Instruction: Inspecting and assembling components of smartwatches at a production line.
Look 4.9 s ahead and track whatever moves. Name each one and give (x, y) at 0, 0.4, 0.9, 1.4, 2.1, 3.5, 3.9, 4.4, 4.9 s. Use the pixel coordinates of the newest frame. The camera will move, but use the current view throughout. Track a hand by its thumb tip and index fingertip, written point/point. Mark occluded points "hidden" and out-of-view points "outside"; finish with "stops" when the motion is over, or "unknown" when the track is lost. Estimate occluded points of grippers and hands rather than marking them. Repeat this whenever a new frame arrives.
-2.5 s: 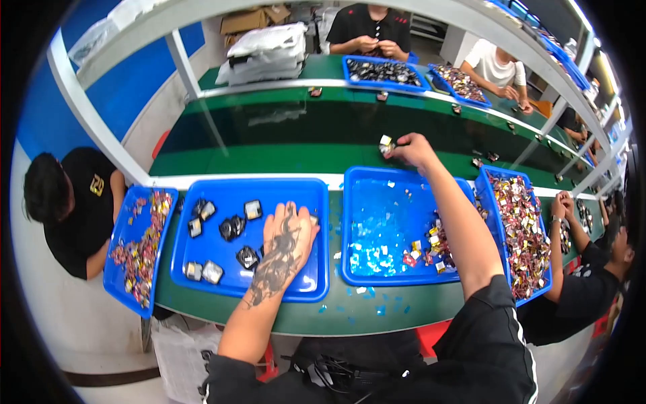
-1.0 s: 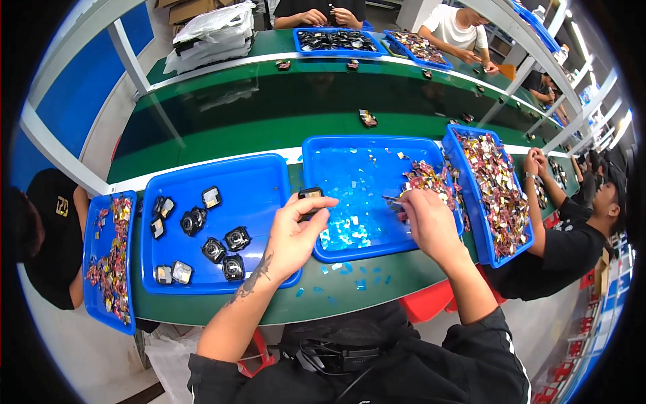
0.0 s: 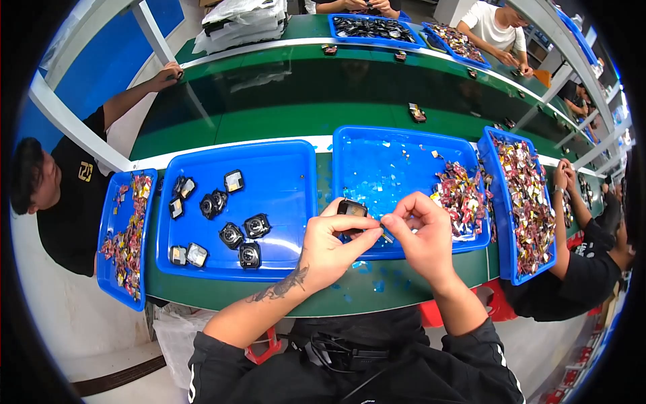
black smartwatch case: (352, 210) (341, 202) (354, 203) (334, 190) (372, 209) (391, 217) (375, 201) (378, 220) (381, 225)
small red circuit board with battery: (384, 230) (372, 220) (371, 221) (366, 243) (371, 228) (384, 237) (381, 228) (386, 241) (389, 233)
left hand: (378, 236)/(379, 223) (371, 224)/(371, 213) (365, 218)/(370, 188) (343, 197)/(340, 171) (368, 221)/(373, 197) (367, 229)/(371, 208) (357, 211)/(359, 189) (373, 238)/(384, 222) (375, 242)/(384, 232)
right hand: (382, 219)/(393, 219) (400, 215)/(399, 200) (402, 219)/(406, 210) (385, 239)/(385, 229) (382, 217)/(381, 208) (387, 223)/(401, 211) (381, 240)/(391, 220) (397, 251)/(395, 237) (397, 230)/(397, 228)

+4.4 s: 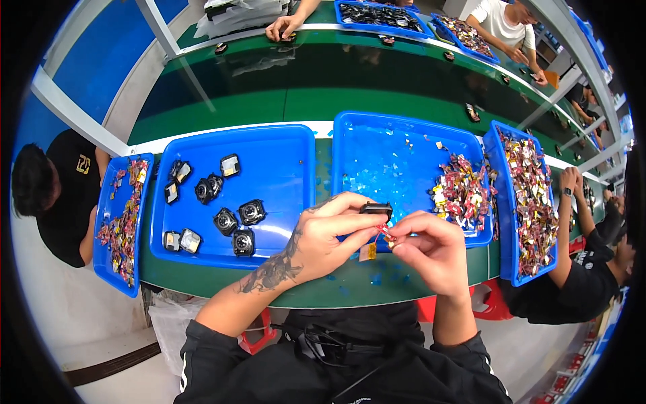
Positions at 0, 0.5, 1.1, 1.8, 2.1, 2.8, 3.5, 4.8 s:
black smartwatch case: (376, 211) (388, 216) (385, 197) (317, 215) (367, 92) (392, 94) stops
small red circuit board with battery: (383, 234) (395, 225) (394, 205) (334, 214) (365, 91) (420, 96) stops
black smartwatch case: (251, 212) (251, 212) (251, 212) (251, 212) (253, 212) (344, 166) (373, 197) (367, 210)
small red circuit board with battery: hidden hidden hidden hidden hidden (438, 218) (404, 235) (390, 223)
left hand: (370, 230)/(383, 214) (373, 234)/(382, 223) (372, 225)/(379, 199) (368, 215)/(353, 166) (260, 224)/(254, 194) (338, 162)/(347, 140) (393, 237)/(393, 219) (375, 220)/(386, 207)
right hand: (395, 245)/(393, 230) (396, 223)/(395, 220) (385, 217)/(401, 211) (376, 211)/(388, 180) (369, 103)/(374, 88) (434, 226)/(436, 217) (394, 222)/(392, 211) (402, 225)/(404, 215)

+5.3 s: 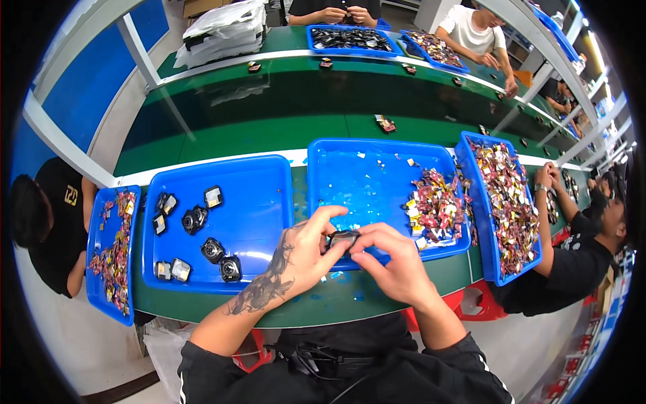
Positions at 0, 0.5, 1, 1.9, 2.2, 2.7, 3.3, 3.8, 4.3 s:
black smartwatch case: (342, 239) (352, 216) (360, 222) (358, 217) (357, 228) (355, 236) (360, 254) (367, 248) (370, 246)
small red circuit board with battery: (351, 245) (371, 247) (358, 238) (361, 237) (368, 249) (366, 251) (373, 249) (373, 261) (378, 261)
left hand: (339, 245)/(340, 219) (342, 227)/(352, 206) (351, 239)/(359, 213) (341, 229)/(344, 194) (348, 251)/(365, 231) (351, 254)/(363, 239) (349, 264)/(354, 246) (370, 267)/(376, 256) (370, 271)/(381, 246)
right hand: (359, 256)/(359, 250) (370, 240)/(374, 229) (364, 235)/(366, 227) (367, 251)/(369, 232) (379, 254)/(375, 231) (383, 256)/(387, 251) (380, 257)/(383, 245) (392, 263)/(396, 245) (388, 260)/(402, 244)

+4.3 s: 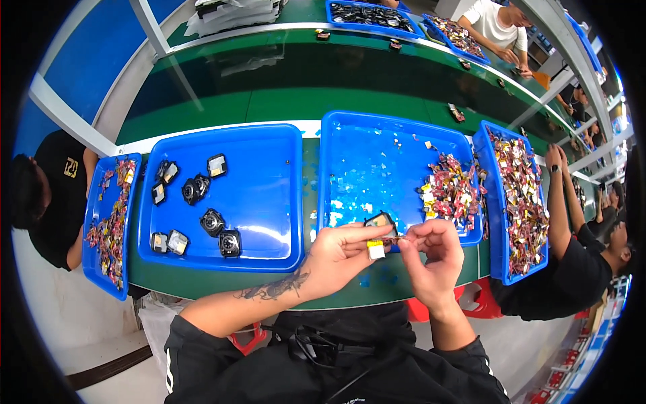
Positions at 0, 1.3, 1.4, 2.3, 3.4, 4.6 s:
black smartwatch case: (381, 226) (366, 232) (362, 234) hidden hidden hidden
small red circuit board with battery: (387, 243) (363, 246) (357, 246) hidden hidden hidden
black smartwatch case: (230, 243) (230, 243) (230, 243) (230, 243) (238, 243) (337, 204)
left hand: (377, 254)/(390, 228) (363, 250)/(352, 200) (366, 253)/(348, 200) (384, 283)/(412, 275) (381, 301)/(399, 302) (340, 204)/(353, 185)
right hand: (397, 244)/(413, 227) (376, 246)/(387, 219) (376, 246)/(388, 219) unknown

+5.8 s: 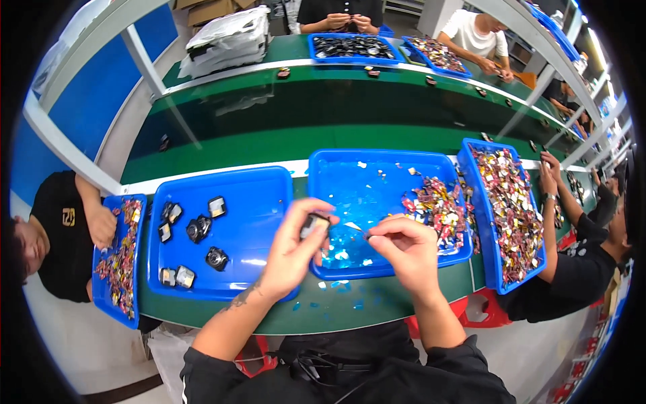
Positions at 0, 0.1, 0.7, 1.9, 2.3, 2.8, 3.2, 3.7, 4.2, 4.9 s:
black smartwatch case: (315, 226) (326, 233) (330, 240) (314, 219) (340, 220) (344, 223) (348, 233) (338, 220) (346, 235) (358, 253)
small red circuit board with battery: (361, 232) (360, 244) (359, 261) (332, 253) (339, 241) (340, 248) (344, 255) (345, 246) (357, 253) (361, 246)
left hand: (326, 231)/(323, 213) (350, 256)/(351, 242) (351, 265)/(354, 257) (312, 222)/(323, 208) (331, 233)/(340, 213) (335, 241)/(344, 218) (335, 250)/(344, 223) (325, 231)/(326, 205) (344, 253)/(355, 235) (353, 256)/(362, 251)
right hand: (364, 241)/(365, 231) (361, 250)/(362, 238) (357, 243)/(355, 241) (340, 251)/(341, 242) (346, 235)/(347, 226) (347, 236)/(348, 229) (347, 241)/(363, 241) (356, 255)/(364, 236) (360, 263)/(366, 249) (368, 255)/(374, 246)

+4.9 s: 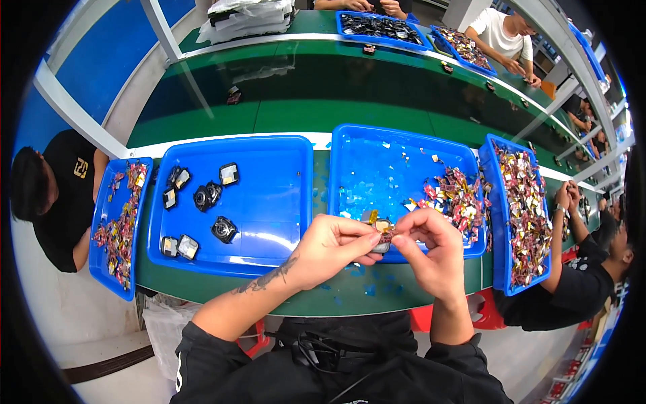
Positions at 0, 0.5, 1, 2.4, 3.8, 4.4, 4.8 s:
black smartwatch case: (380, 236) (378, 220) (373, 222) outside hidden hidden hidden
small red circuit board with battery: (385, 229) (382, 224) (376, 219) outside hidden hidden hidden
black smartwatch case: (203, 199) (203, 199) (203, 199) (203, 199) (332, 192) (347, 215) (338, 208)
small red circuit board with battery: hidden hidden hidden hidden (429, 213) (373, 227) (359, 232)
left hand: (376, 238)/(384, 234) (374, 238)/(380, 208) (375, 239)/(368, 194) unknown
right hand: (392, 240)/(399, 230) (381, 234)/(398, 219) (383, 235)/(401, 211) unknown

